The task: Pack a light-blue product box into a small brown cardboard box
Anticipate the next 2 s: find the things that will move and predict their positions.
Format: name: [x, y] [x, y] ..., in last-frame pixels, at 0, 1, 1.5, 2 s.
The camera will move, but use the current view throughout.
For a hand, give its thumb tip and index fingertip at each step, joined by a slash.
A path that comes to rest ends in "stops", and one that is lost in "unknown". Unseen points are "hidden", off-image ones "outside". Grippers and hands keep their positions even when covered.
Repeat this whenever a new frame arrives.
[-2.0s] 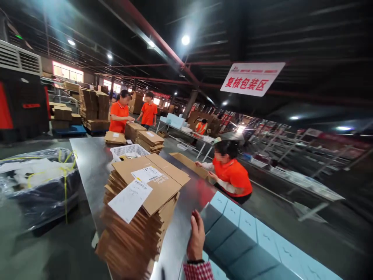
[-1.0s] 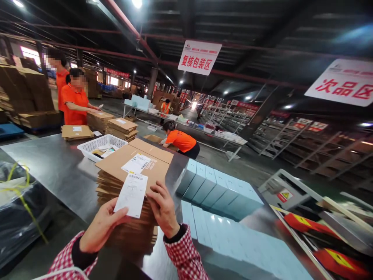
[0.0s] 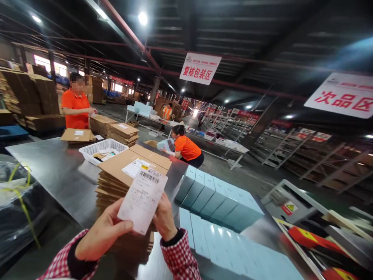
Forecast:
white paper packing slip: [142, 199] [148, 225] [146, 235] [158, 247]
left hand: [135, 222]/[140, 200] [147, 246]/[145, 222] [143, 260]/[145, 236] outside/[161, 265]

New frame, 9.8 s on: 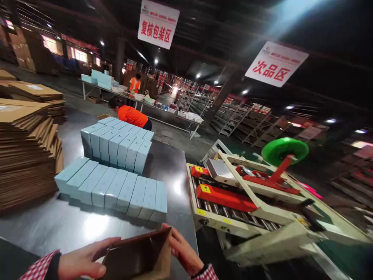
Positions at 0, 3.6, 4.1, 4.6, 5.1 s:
small brown cardboard box: [135, 257] hidden [185, 242] [162, 254] [163, 253]
light-blue product box: [160, 200] [190, 249] [174, 255] [162, 260] [163, 250]
right hand: [168, 232]/[162, 223] [218, 279]/[198, 240] [196, 269]/[183, 243] [179, 257]/[176, 233] [183, 258]/[176, 237]

